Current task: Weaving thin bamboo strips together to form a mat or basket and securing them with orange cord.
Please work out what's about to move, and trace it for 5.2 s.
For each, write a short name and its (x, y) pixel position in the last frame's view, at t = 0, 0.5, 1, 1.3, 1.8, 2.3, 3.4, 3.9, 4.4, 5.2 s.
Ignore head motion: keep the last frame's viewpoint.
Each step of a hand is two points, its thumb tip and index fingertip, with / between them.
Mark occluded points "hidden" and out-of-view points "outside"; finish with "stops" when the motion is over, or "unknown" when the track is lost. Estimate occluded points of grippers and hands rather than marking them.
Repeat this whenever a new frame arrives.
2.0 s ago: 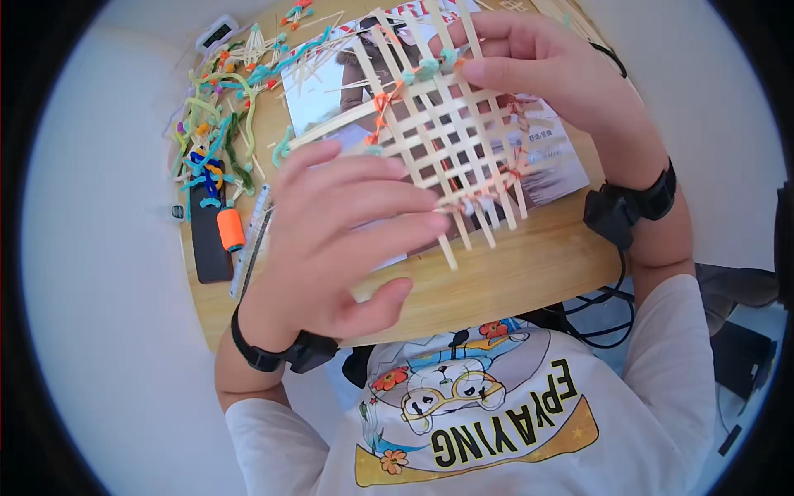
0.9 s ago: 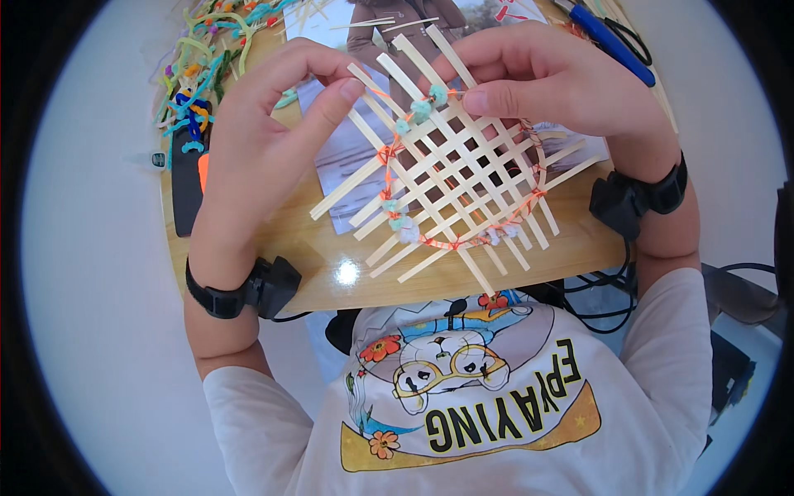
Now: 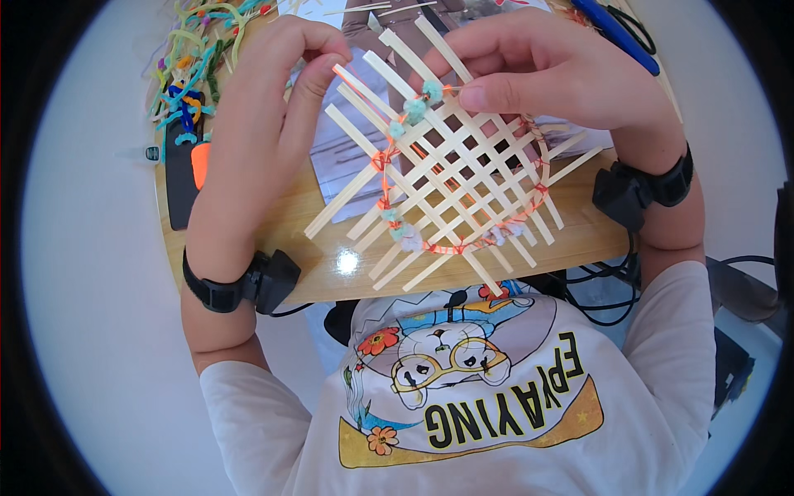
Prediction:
woven bamboo strip mat: (462, 167) (458, 139) (459, 57) (430, 65) (392, 14) (413, 11) (399, 58) (384, 27) (400, 78) (407, 75)
orange binding cord: (360, 87) (372, 101) outside (355, 13) (451, 45) outside outside outside (594, 56) (498, 122)
left hand: (333, 62)/(333, 57) (353, 88)/(368, 67) (345, 127)/(384, 61) (325, 116)/(361, 84) (331, 72)/(308, 39) (337, 88)/(314, 43) (335, 74)/(314, 59) (309, 60)/(295, 31) (369, 152)/(382, 109) (399, 133)/(395, 118)
right hand: (459, 100)/(434, 117) (464, 50)/(422, 57) outside outside outside outside unknown

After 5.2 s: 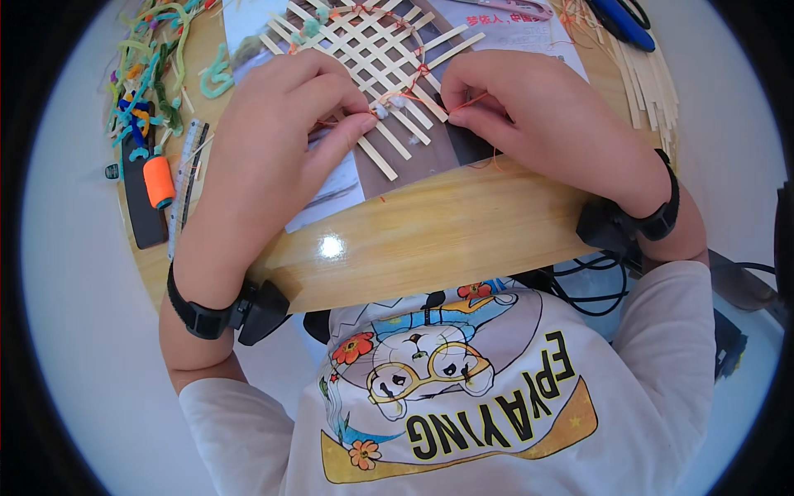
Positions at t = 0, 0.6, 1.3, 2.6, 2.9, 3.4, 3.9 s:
woven bamboo strip mat: (360, 56) (363, 54) (362, 54) (362, 56) (371, 54) (370, 37) (351, 22)
orange binding cord: (471, 103) (479, 99) (429, 97) (450, 111) (482, 51) (468, 78) (378, 10)
left hand: (355, 124)/(348, 107) (352, 124)/(343, 107) (352, 125)/(344, 110) (355, 127)/(349, 99) (369, 183)/(354, 57) (296, 104)/(327, 55) (261, 74)/(238, 8)
right hand: (462, 116)/(471, 101) (470, 115)/(456, 106) (421, 124)/(424, 115) (433, 129)/(426, 126) (460, 55)/(442, 68) (492, 84)/(468, 62) (523, 46)/(473, 28)

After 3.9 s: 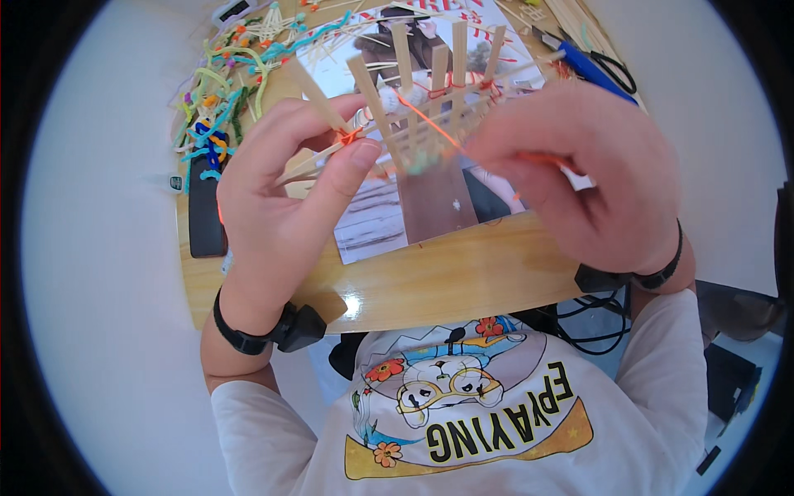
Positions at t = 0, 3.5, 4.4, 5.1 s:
woven bamboo strip mat: (416, 118) (413, 143) (415, 135) (415, 134)
orange binding cord: (447, 134) hidden (458, 191) (458, 191)
left hand: (370, 149)/(359, 102) (358, 128)/(333, 87) (360, 190)/(350, 163) (363, 187)/(353, 168)

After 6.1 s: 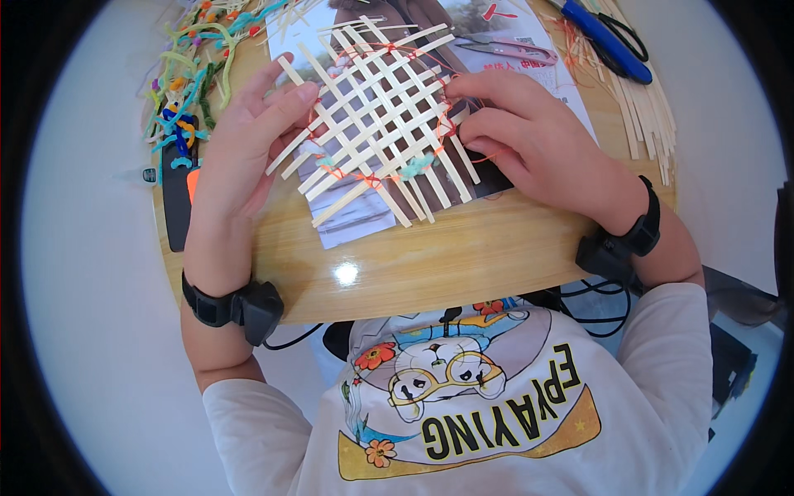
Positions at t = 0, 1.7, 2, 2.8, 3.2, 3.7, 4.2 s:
orange binding cord: (471, 156) (402, 0) (374, 59) (357, 103) (358, 82) (356, 122) (394, 35)
left hand: (312, 84)/(313, 63) (321, 87)/(337, 85) (303, 82)/(314, 75) (349, 115)/(350, 104) (334, 102)/(330, 100) (340, 128)/(332, 118) (310, 95)/(291, 89)
right hand: (478, 144)/(478, 134) outside (399, 52)/(390, 37) (391, 95)/(373, 84) (406, 64)/(392, 49) (357, 124)/(338, 105) (402, 28)/(403, 37)

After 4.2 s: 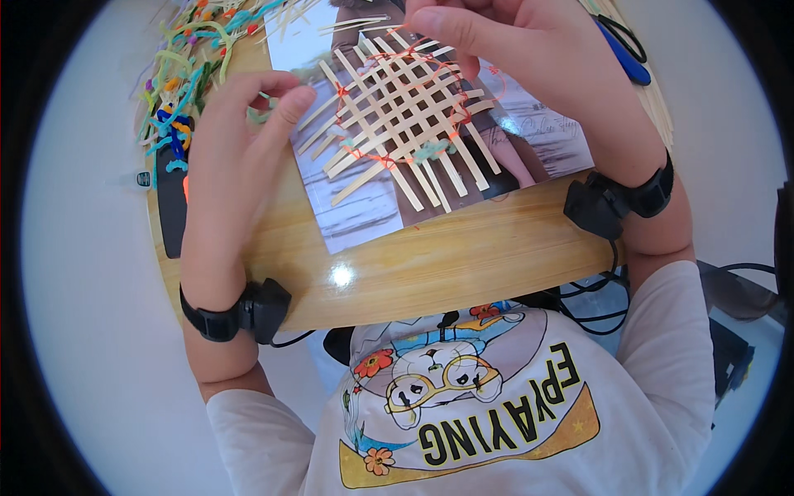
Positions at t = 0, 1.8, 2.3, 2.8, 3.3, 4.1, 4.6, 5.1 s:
woven bamboo strip mat: (401, 109) (353, 105) (362, 97) (320, 113) (322, 105) (270, 37) (297, 45) (378, 110)
orange binding cord: (403, 35) hidden hidden outside (495, 11) hidden hidden (409, 38)
left hand: (312, 95)/(291, 89) (298, 89)/(289, 82) (258, 79)/(278, 65) (185, 105)/(240, 52) (191, 94)/(252, 56) (192, 64)/(235, 38) (210, 65)/(233, 52) (309, 103)/(308, 88)

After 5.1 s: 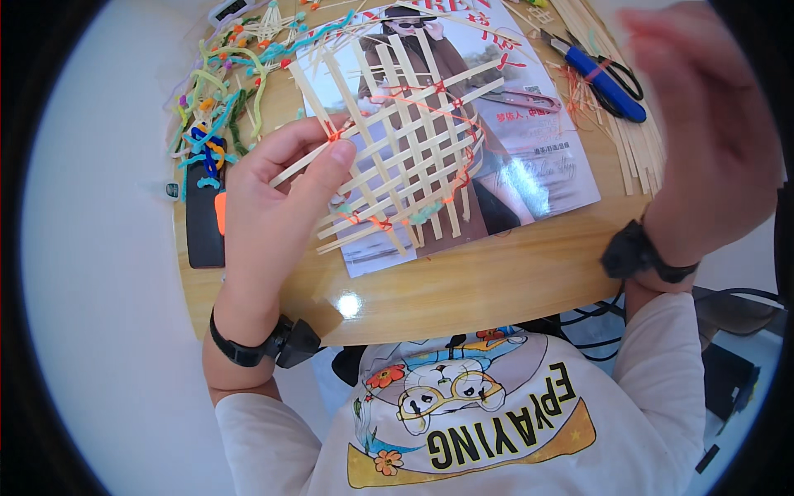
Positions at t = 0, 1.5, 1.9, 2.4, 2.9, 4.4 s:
woven bamboo strip mat: (403, 155) (413, 186) (404, 161) (409, 184) (416, 199) (417, 164)
orange binding cord: (434, 105) (406, 126) (403, 146) (391, 151) (392, 159) (426, 131)
black-handled scissors: (614, 72) (614, 72) (614, 72) (614, 72) (614, 72) (590, 69)
left hand: (346, 145)/(342, 129) (375, 176)/(368, 132) (359, 196)/(359, 125) (378, 172)/(367, 132) (376, 179)/(369, 150) (348, 153)/(344, 143)
right hand: (658, 37)/(669, 37) (449, 121)/(430, 120) (440, 149)/(424, 130) (422, 154)/(404, 132) (409, 156)/(396, 128) (547, 71)/(537, 45)

